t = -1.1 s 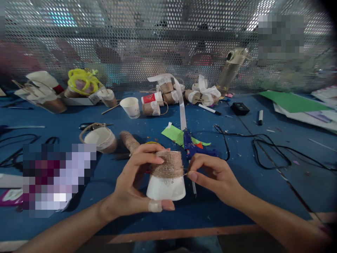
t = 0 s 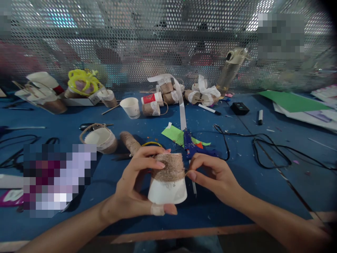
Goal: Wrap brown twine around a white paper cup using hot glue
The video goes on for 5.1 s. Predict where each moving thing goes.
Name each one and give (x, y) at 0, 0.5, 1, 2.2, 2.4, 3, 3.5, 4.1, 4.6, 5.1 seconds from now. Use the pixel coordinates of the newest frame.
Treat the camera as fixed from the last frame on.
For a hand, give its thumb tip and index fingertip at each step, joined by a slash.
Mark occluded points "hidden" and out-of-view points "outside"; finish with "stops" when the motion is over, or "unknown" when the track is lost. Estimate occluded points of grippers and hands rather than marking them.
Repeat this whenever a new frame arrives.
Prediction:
twine-wrapped white paper cup: (168, 179) (169, 178) (168, 177) (166, 182) (165, 179) (166, 189) (166, 191) (165, 194) (164, 189) (160, 189)
left hand: (173, 217)/(162, 167) (175, 211)/(162, 164) (175, 213)/(161, 164) (177, 220)/(176, 155) (176, 215)/(174, 156) (176, 242)/(172, 164) (175, 251)/(172, 166) outside/(170, 167) outside/(169, 161) outside/(164, 161)
right hand: (188, 173)/(193, 180) (188, 172)/(192, 179) (186, 176)/(191, 183) (181, 187)/(188, 187) (182, 185)/(187, 185) (183, 190)/(187, 192) (182, 191)/(187, 194) (184, 193)/(188, 196) (183, 192)/(187, 194) (183, 196)/(186, 198)

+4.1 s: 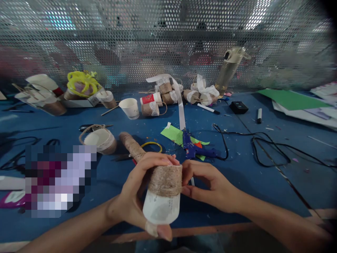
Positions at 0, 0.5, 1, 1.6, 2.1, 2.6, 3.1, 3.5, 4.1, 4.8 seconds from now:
twine-wrapped white paper cup: (163, 193) (162, 189) (158, 189) (156, 177) (155, 175) (152, 168) (157, 173) (158, 177) stops
blue hot glue gun: (192, 148) (192, 148) (192, 148) (190, 147) (199, 145) (232, 153) (206, 192) (207, 192) (207, 194) (205, 194)
left hand: outside/(168, 167) outside/(167, 161) outside/(162, 161) (160, 232)/(164, 148) (166, 223)/(161, 148) (152, 211)/(155, 141) (148, 221)/(162, 146) (147, 225)/(165, 150) (145, 228)/(165, 151) (150, 221)/(166, 151)
right hand: (182, 192)/(187, 195) (181, 192)/(185, 194) (182, 195)/(184, 197) (202, 155)/(193, 143) (208, 153)/(203, 144) (208, 153)/(223, 153) (197, 186)/(204, 188) (195, 196)/(200, 190) (198, 184)/(204, 190) (201, 186)/(205, 191)

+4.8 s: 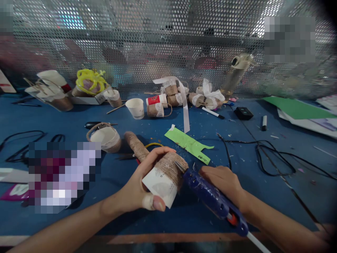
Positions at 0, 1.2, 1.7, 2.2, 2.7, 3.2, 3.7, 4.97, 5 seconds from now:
left hand: (157, 223)/(172, 152) (156, 212)/(175, 154) (160, 210)/(174, 153) (161, 208)/(173, 152) (170, 211)/(173, 152) (175, 215)/(174, 153) (177, 216)/(175, 155) (174, 231)/(175, 157) (173, 232)/(175, 156)
right hand: (207, 190)/(210, 196) (208, 189)/(204, 194) (206, 184)/(204, 191) (205, 182)/(205, 191) (206, 182)/(205, 192) (206, 183)/(205, 193) (207, 185)/(207, 194) (209, 190)/(208, 199) (209, 190)/(208, 199)

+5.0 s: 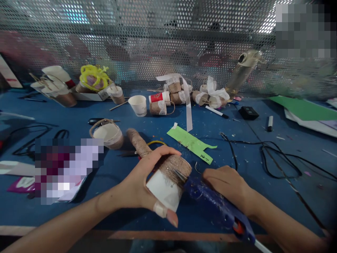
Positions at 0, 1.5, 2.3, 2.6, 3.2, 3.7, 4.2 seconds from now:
twine-wrapped white paper cup: (169, 182) (165, 179) (164, 179) (164, 178) (162, 177) (162, 173) (168, 177)
blue hot glue gun: (219, 207) (215, 202) (213, 202) (213, 204) (213, 202) (214, 205) (212, 210)
left hand: (175, 231)/(177, 155) (156, 226)/(173, 150) (147, 218)/(170, 152) (144, 209)/(169, 152) (135, 204)/(168, 149) (130, 190)/(170, 150) (141, 174)/(175, 145)
right hand: (212, 190)/(210, 199) (209, 181)/(210, 193) (210, 183)/(207, 193) (209, 185)/(207, 195) (210, 181)/(208, 192) (208, 183)/(208, 193) (207, 189)/(206, 197)

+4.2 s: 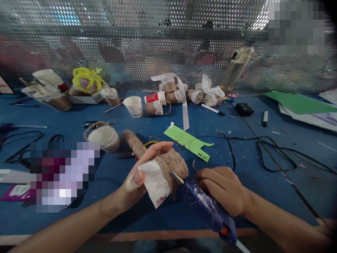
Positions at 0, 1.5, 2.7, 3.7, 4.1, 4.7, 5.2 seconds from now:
twine-wrapped white paper cup: (163, 177) (161, 182) (163, 178) (163, 176) (160, 172) (169, 175) (176, 184)
blue hot glue gun: (209, 207) (208, 206) (209, 201) (210, 189) (212, 175) (223, 164) (214, 160)
left hand: (135, 175)/(171, 145) (141, 215)/(169, 154) (162, 215)/(172, 152) (160, 212)/(172, 151) (140, 196)/(166, 146) (152, 228)/(170, 148) (161, 242)/(167, 155)
right hand: (204, 187)/(204, 194) (207, 186)/(203, 195) (203, 186)/(202, 192) (207, 186)/(207, 188) (204, 172)/(206, 172) (199, 170)/(208, 166) (195, 175)/(187, 160)

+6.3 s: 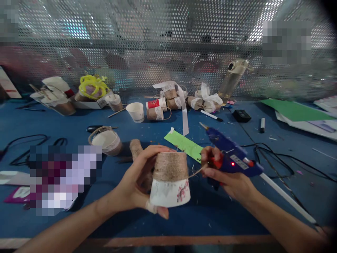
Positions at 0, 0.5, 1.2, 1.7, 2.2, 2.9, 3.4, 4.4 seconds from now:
twine-wrapped white paper cup: (170, 179) (163, 169) (168, 170) (164, 171) (162, 171) (157, 171) stops
blue hot glue gun: (233, 153) (239, 167) (224, 188) (228, 173) (230, 192) (226, 187) (227, 188) (226, 192)
roll of brown twine: (137, 150) (144, 146) stops
left hand: (166, 230)/(164, 153) (161, 198)/(167, 145) (171, 196)/(170, 156) (165, 211)/(158, 147) (163, 211)/(158, 147) (162, 212)/(156, 148) (162, 213)/(158, 149) (162, 209)/(159, 150)
right hand: (207, 172)/(215, 164) (211, 192)/(224, 181) (199, 209)/(209, 198) (204, 180)/(209, 181) (215, 189)/(216, 192) (211, 184)/(224, 186) (208, 185)/(226, 187) (206, 184)/(222, 188)

